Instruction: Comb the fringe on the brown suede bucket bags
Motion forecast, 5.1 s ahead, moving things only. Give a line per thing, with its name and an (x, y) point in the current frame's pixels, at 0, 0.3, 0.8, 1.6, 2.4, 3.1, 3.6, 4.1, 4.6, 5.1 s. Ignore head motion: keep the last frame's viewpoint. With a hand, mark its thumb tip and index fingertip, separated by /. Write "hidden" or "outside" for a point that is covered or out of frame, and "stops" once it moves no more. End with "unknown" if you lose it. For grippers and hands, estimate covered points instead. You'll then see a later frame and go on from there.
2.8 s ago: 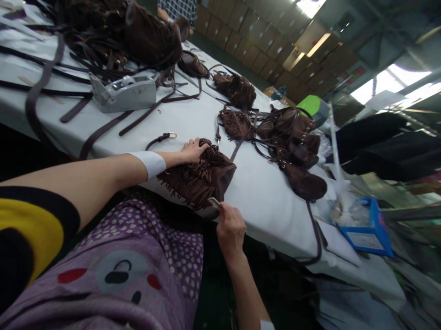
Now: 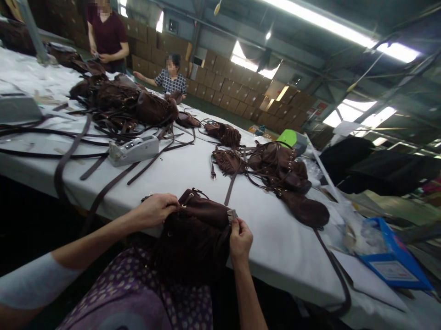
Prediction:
brown suede fringed bucket bag: (193, 237) (188, 235) (184, 235) (190, 236) (177, 243) (178, 243) (179, 244) (180, 246) (188, 232) (193, 212)
small flat fringe brush: (232, 218) (227, 214) (220, 214) (222, 214) (193, 224) (192, 231) (197, 224) (193, 237) (187, 257) (226, 225)
left hand: (181, 208)/(181, 216) (184, 195)/(187, 200) (187, 287)/(214, 279) (182, 216)/(172, 206) (177, 207)/(176, 212) (195, 205)/(199, 210) (179, 207)/(185, 201) (189, 209)/(190, 214) (172, 180)/(173, 183) (168, 178)/(168, 183)
right hand: (235, 217)/(231, 218) (231, 214)/(226, 215) (224, 216)/(221, 215) (225, 215)/(222, 215) (195, 206)/(196, 208) (185, 207)/(188, 202) (203, 202)/(199, 209) unknown

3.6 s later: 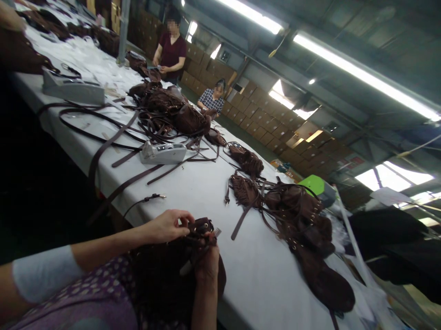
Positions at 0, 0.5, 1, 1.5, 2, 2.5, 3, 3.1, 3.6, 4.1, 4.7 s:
brown suede fringed bucket bag: (176, 270) (177, 275) (188, 259) (198, 236) (173, 248) (170, 255) (189, 234) (186, 238) (193, 232) (238, 204) (226, 236)
small flat fringe brush: (200, 253) (193, 269) (182, 293) (229, 265) (220, 287) (193, 283) (232, 308) (238, 293) (232, 328) outside (211, 313)
left hand: (189, 229)/(196, 223) (198, 234)/(196, 239) (188, 194)/(188, 198) (185, 191)/(183, 197) (193, 193)/(195, 184) (215, 226)/(208, 224) (237, 216)/(226, 204) (237, 220)/(228, 213) (264, 221)/(248, 214) (308, 182)/(289, 169) (330, 212)/(310, 195)

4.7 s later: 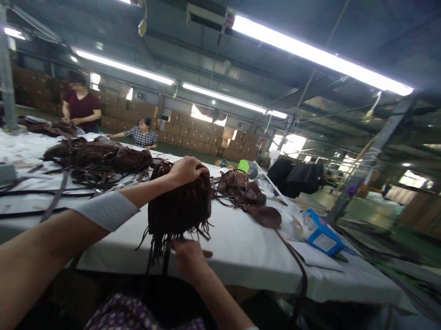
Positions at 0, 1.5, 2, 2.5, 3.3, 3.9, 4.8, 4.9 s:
brown suede fringed bucket bag: (179, 202) (180, 185) (186, 198) (175, 193) (170, 194) (170, 184) (172, 186) (166, 190)
small flat fringe brush: (194, 251) hidden (185, 229) (193, 224) (186, 234) (169, 279) (188, 252) (190, 249)
left hand: (207, 167)/(204, 165) (196, 158)/(191, 158) (203, 165)/(197, 167) (198, 160)/(192, 161) (191, 158)/(186, 160) (186, 149)/(182, 151) (181, 151)/(177, 153) (185, 158)/(181, 159)

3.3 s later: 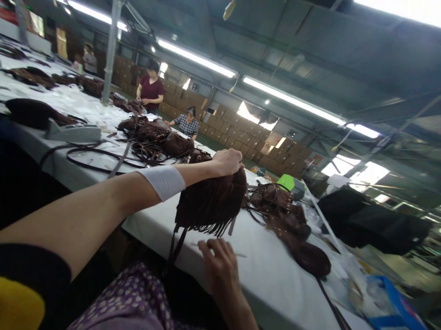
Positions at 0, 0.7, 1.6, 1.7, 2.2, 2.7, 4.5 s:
brown suede fringed bucket bag: (212, 197) (214, 187) (214, 188) (208, 192) (211, 195) (207, 213) (207, 196)
small flat fringe brush: (219, 250) (187, 285) (214, 269) (217, 267) (190, 279) (242, 241) (203, 280)
left hand: (245, 165)/(238, 165) (244, 153)/(237, 154) (235, 154)/(229, 155) (238, 163)/(231, 163) (243, 161)/(236, 162) (246, 184)/(237, 186) (232, 171)/(223, 167)
right hand: (198, 254)/(192, 249) (175, 282)/(173, 286) (168, 285)/(164, 290) (200, 258)/(192, 253) (175, 276)/(178, 278) (226, 231)/(222, 226) (209, 282)/(205, 276)

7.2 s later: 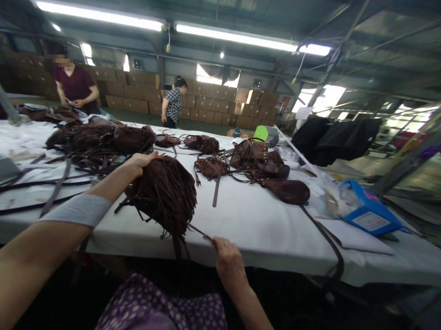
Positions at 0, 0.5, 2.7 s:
brown suede fringed bucket bag: (164, 192) (170, 214) hidden
small flat fringe brush: (212, 241) (218, 257) (216, 206)
left hand: (168, 159)/(161, 164) (160, 207)/(157, 208) unknown
right hand: (220, 248)/(211, 240) (216, 237)/(212, 241) (228, 221)/(219, 210)

